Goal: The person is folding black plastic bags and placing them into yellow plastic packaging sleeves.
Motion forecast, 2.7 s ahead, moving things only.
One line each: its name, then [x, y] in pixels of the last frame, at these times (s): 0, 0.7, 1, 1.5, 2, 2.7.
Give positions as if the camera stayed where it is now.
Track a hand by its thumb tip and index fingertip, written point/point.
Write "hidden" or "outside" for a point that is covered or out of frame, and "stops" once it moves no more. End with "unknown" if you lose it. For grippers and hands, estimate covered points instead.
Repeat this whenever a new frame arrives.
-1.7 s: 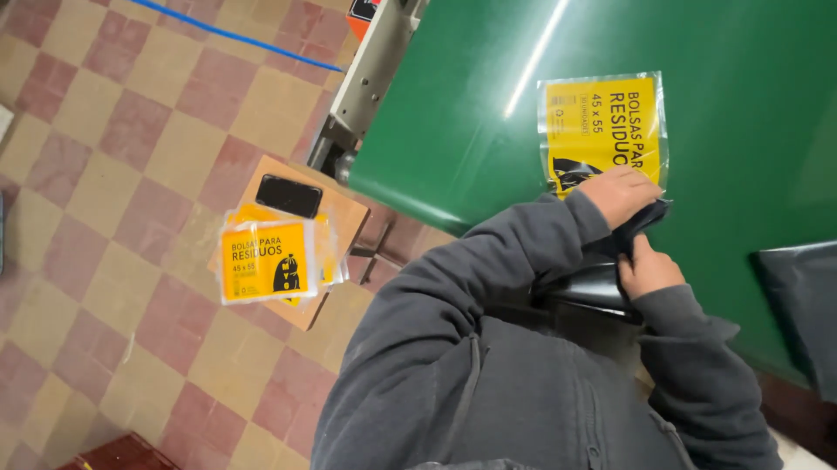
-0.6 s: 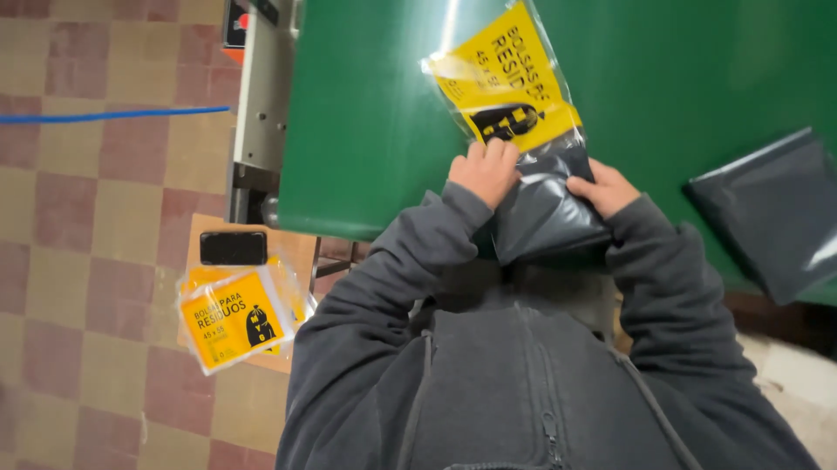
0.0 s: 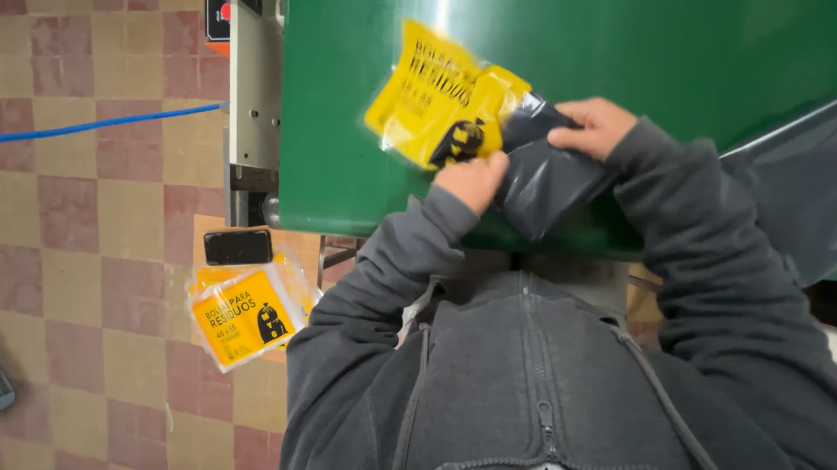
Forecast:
yellow printed packaging sleeve: [442, 102] [476, 151] [556, 218] [602, 302] [715, 386] outside
folded black plastic bags: [547, 167] [585, 132] [644, 160] [692, 281] [732, 455] outside
left hand: [489, 175]/[490, 169] [485, 138]/[486, 116] [510, 206]/[517, 192] [548, 260]/[568, 251] [641, 382]/[633, 362] outside
right hand: [553, 134]/[540, 123] [647, 125]/[683, 96] [658, 247]/[682, 234] [769, 389]/[796, 409] outside outside

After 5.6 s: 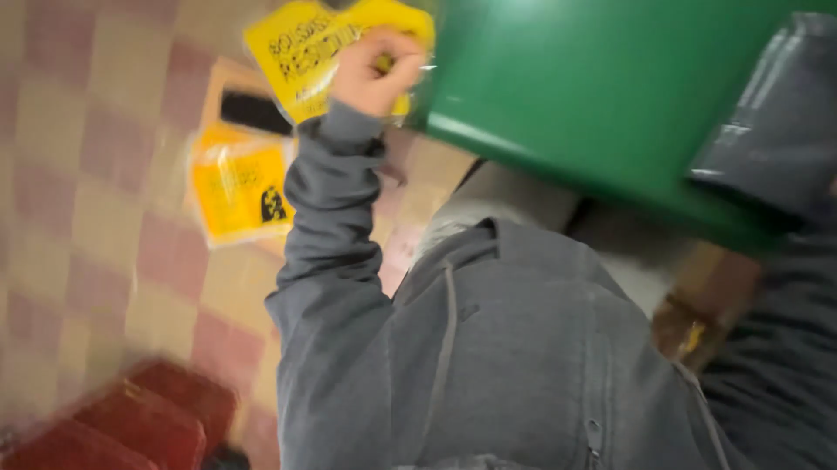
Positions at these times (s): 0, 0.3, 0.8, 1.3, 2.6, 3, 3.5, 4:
yellow printed packaging sleeve: [333, 55] [548, 26] [574, 54] [600, 61] [711, 269] [798, 466] outside outside
folded black plastic bags: [772, 117] [654, 205] [653, 216] [586, 208] outside outside outside outside
left hand: [415, 60]/[412, 56] [591, 104]/[586, 97] [606, 127]/[602, 118] [633, 125]/[634, 117] [676, 209]/[705, 195] [810, 357]/outside [720, 469]/outside outside
right hand: [813, 132]/[828, 144] [690, 207]/[688, 198] [682, 225]/[679, 209] [608, 183]/[624, 159] [732, 299]/[803, 262] outside outside outside

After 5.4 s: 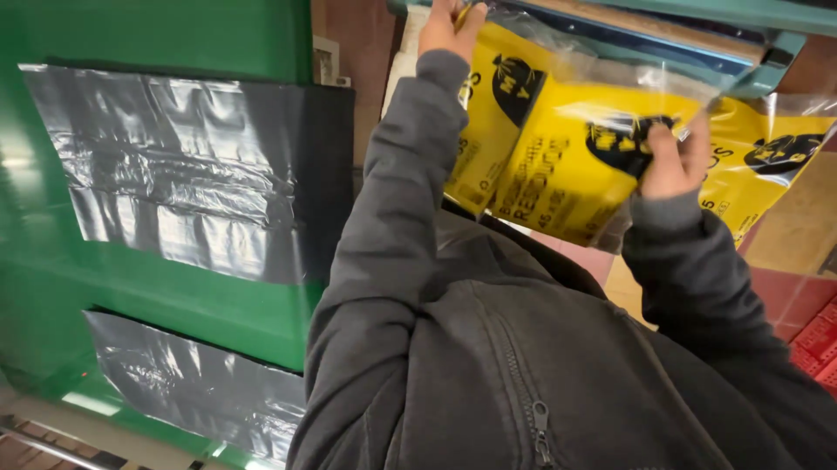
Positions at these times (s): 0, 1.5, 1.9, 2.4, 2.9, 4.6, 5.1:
yellow printed packaging sleeve: [494, 111] [493, 86] [493, 82] [502, 79] stops
yellow printed packaging sleeve: [595, 159] [620, 107] stops
teal heat sealer lever: [680, 10] [680, 10] [680, 10] [680, 10] [596, 1] hidden outside
left hand: [480, 11]/[464, 14] [533, 94]/[513, 38] [550, 102]/[542, 35] [550, 109]/[542, 47] [600, 160]/[612, 89] [557, 187]/[489, 136] [528, 195]/[488, 122]
right hand: [660, 130]/[678, 99] [593, 105]/[627, 48] [550, 120]/[580, 54] [551, 114]/[580, 52] [671, 1]/outside unknown

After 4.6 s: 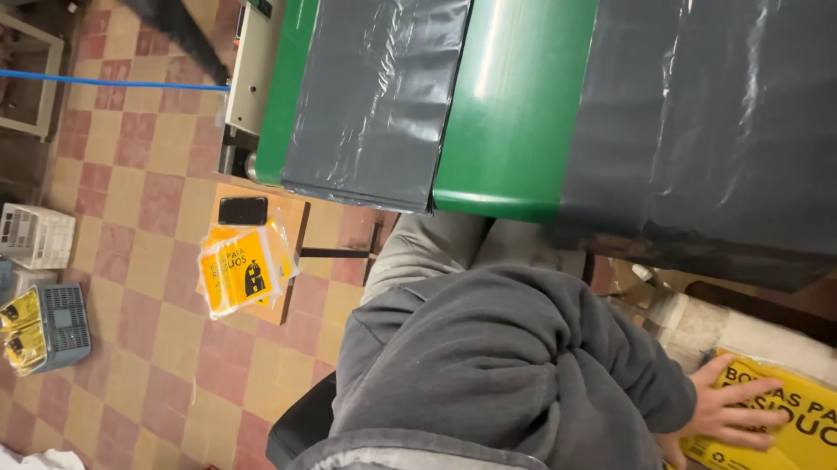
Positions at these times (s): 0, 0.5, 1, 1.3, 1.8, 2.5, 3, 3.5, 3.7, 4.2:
yellow printed packaging sleeve: [772, 415] [772, 415] [772, 415] [772, 415] [772, 415] [778, 438] [730, 416] [732, 439] outside hidden
yellow printed packaging sleeve: outside outside outside outside outside outside outside [733, 444] outside hidden
left hand: outside/[769, 451] [655, 444]/[753, 419] [697, 442]/[744, 407] [807, 435]/outside [820, 419]/outside [782, 404]/[799, 382] [720, 376]/[739, 360] [722, 411]/[751, 397] [757, 447]/[826, 431] [597, 230]/[625, 230]

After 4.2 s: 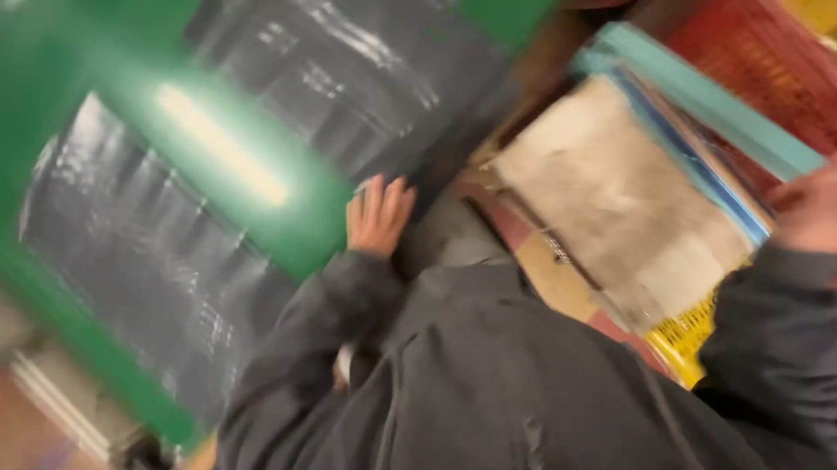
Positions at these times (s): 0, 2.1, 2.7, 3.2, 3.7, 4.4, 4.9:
black plastic bag stack: [353, 85] [314, 103] [341, 114] [339, 122] [394, 101] [328, 157] [328, 157]
black plastic bag stack: [150, 261] [150, 261] [150, 261] [150, 261] [150, 261] [224, 316] [218, 286]
left hand: [400, 202]/[406, 185] [255, 155]/[259, 171] [299, 121]/[259, 102] [354, 216]/[307, 181] [313, 106]/[347, 124] [291, 394]/[228, 382] [177, 416]/[181, 407]
right hand: [793, 189]/[789, 178] [306, 2]/outside [330, 90]/[308, 76] [368, 131]/[346, 87] [444, 120]/[442, 115] [320, 328]/[267, 313] [266, 285]/[258, 274]

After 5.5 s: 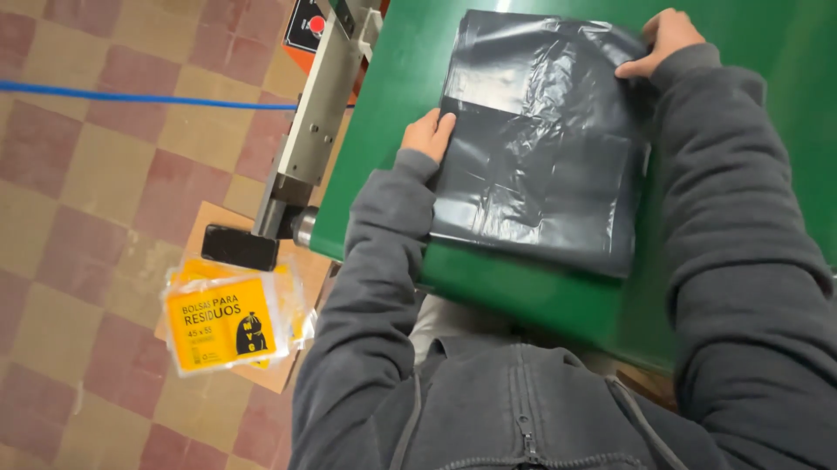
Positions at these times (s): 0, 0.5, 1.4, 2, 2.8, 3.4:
black plastic bag stack: [543, 141] [533, 148] [520, 140] [531, 203] [510, 202] [544, 242]
left hand: [452, 116]/[441, 125] [450, 127]/[430, 138] [417, 136]/[411, 136] [488, 102]/[487, 82] [447, 276]/[457, 221] [526, 280]/[520, 287]
right hand: [618, 76]/[649, 31] [593, 79]/[609, 51] [602, 65]/[644, 16] [603, 216]/[601, 204] [516, 242]/[547, 185] [519, 325]/[517, 298]

